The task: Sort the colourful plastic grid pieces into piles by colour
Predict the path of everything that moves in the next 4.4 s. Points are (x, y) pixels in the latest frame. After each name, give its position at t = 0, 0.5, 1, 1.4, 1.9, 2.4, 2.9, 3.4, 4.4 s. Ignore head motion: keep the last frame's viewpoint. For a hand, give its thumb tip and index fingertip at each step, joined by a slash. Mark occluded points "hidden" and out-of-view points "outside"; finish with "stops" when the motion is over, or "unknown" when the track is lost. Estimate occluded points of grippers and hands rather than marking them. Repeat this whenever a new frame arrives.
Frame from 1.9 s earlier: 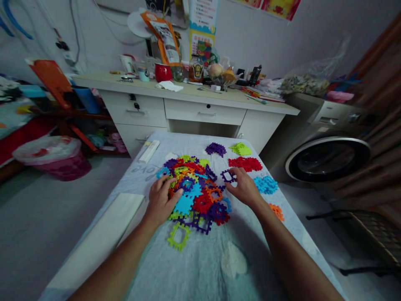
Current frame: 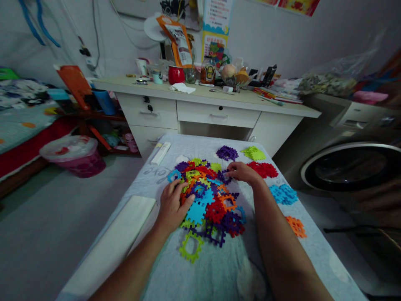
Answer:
small purple grid piece: (224, 176) (228, 163) (224, 154) hidden hidden hidden hidden hidden hidden
small purple grid piece: hidden hidden (222, 178) (222, 178) (221, 176) (227, 165) (236, 148) (229, 155) hidden
right hand: (226, 175)/(230, 173) (229, 159)/(233, 161) (224, 155)/(224, 154) (221, 177)/(224, 177) (225, 179)/(227, 176) (227, 162)/(231, 160) (236, 156)/(235, 153) (231, 159)/(229, 152) (220, 169)/(218, 168)

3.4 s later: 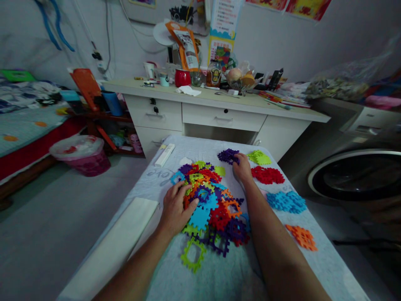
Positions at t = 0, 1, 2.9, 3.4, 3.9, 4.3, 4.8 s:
lime green grid piece: (220, 171) (221, 170) (253, 154) hidden hidden hidden hidden
right hand: (235, 163)/(233, 155) (224, 173)/(223, 172) (256, 160)/(254, 157) unknown

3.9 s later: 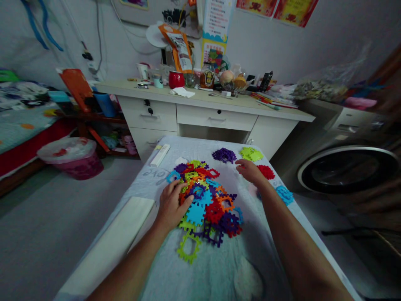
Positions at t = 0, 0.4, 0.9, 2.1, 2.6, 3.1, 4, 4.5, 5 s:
orange square frame piece: (226, 203) (226, 203) (225, 201) (270, 217) (274, 228) stops
purple square window piece: (229, 222) (229, 222) (229, 222) (229, 222) (229, 222) (230, 222) (234, 204) (228, 168) hidden
right hand: (238, 168)/(234, 164) (233, 195)/(229, 190) (229, 198)/(226, 195) (271, 211)/(268, 211) (280, 220)/(272, 212) (236, 234)/(234, 213) (244, 205)/(240, 201) (233, 169)/(232, 166) unknown

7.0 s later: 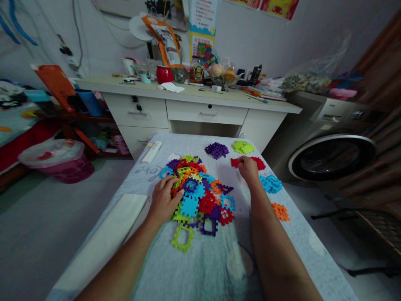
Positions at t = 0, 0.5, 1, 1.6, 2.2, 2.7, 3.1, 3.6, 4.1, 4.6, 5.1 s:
red grid piece: (196, 166) (196, 166) (198, 169) (240, 155) hidden hidden hidden hidden hidden hidden hidden
light blue frame piece: (208, 179) (208, 179) (208, 179) (208, 179) (208, 179) (208, 179) (208, 176) (245, 171) (275, 181) hidden hidden
right hand: (242, 164)/(237, 163) (206, 172)/(202, 168) (202, 171)/(197, 172) (239, 161)/(238, 156) (244, 164)/(245, 158) (214, 174)/(210, 169) (210, 182)/(206, 173) (245, 177)/(242, 166) (271, 183)/(279, 178) (240, 178)/(239, 173) (202, 201)/(201, 181)

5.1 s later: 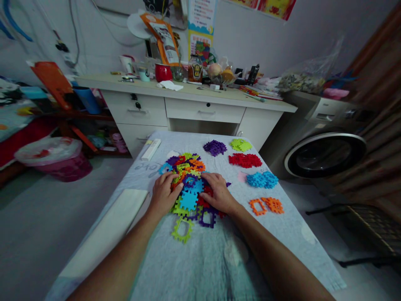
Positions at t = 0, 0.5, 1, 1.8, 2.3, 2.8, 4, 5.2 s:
light blue grid piece: (198, 186) (198, 186) (203, 184) (258, 177) (258, 176) (258, 176) hidden hidden
light blue open grid piece: hidden hidden hidden (192, 182) (192, 182) (198, 182) (271, 168) (259, 167)
right hand: (201, 195)/(200, 176) (200, 195)/(197, 180) (206, 194)/(203, 179) (256, 178)/(263, 175) (231, 181)/(232, 178) (201, 192)/(201, 181) (277, 172)/(276, 169) (273, 170)/(268, 165)

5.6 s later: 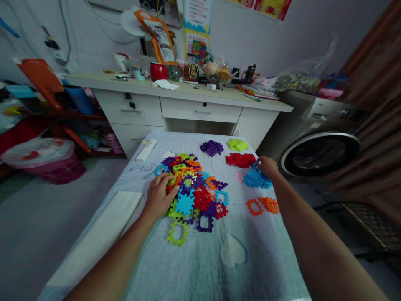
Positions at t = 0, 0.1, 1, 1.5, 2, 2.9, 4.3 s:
light blue open grid piece: (258, 164) (257, 164) (266, 170) (269, 177) hidden hidden hidden
light blue solid square piece: (185, 204) (185, 204) (185, 204) (185, 204) (185, 204) (185, 202) (262, 178)
left hand: (176, 186)/(175, 179) (177, 186)/(175, 179) (177, 186)/(174, 179) (177, 186)/(175, 178) (177, 186)/(175, 179) (179, 188)/(177, 177) (187, 206)/(186, 184)
right hand: (258, 166)/(257, 161) (257, 166)/(258, 161) (271, 172)/(269, 170) (270, 179)/(265, 175) (208, 195)/(204, 187) (190, 213)/(188, 194) (232, 181)/(234, 178)

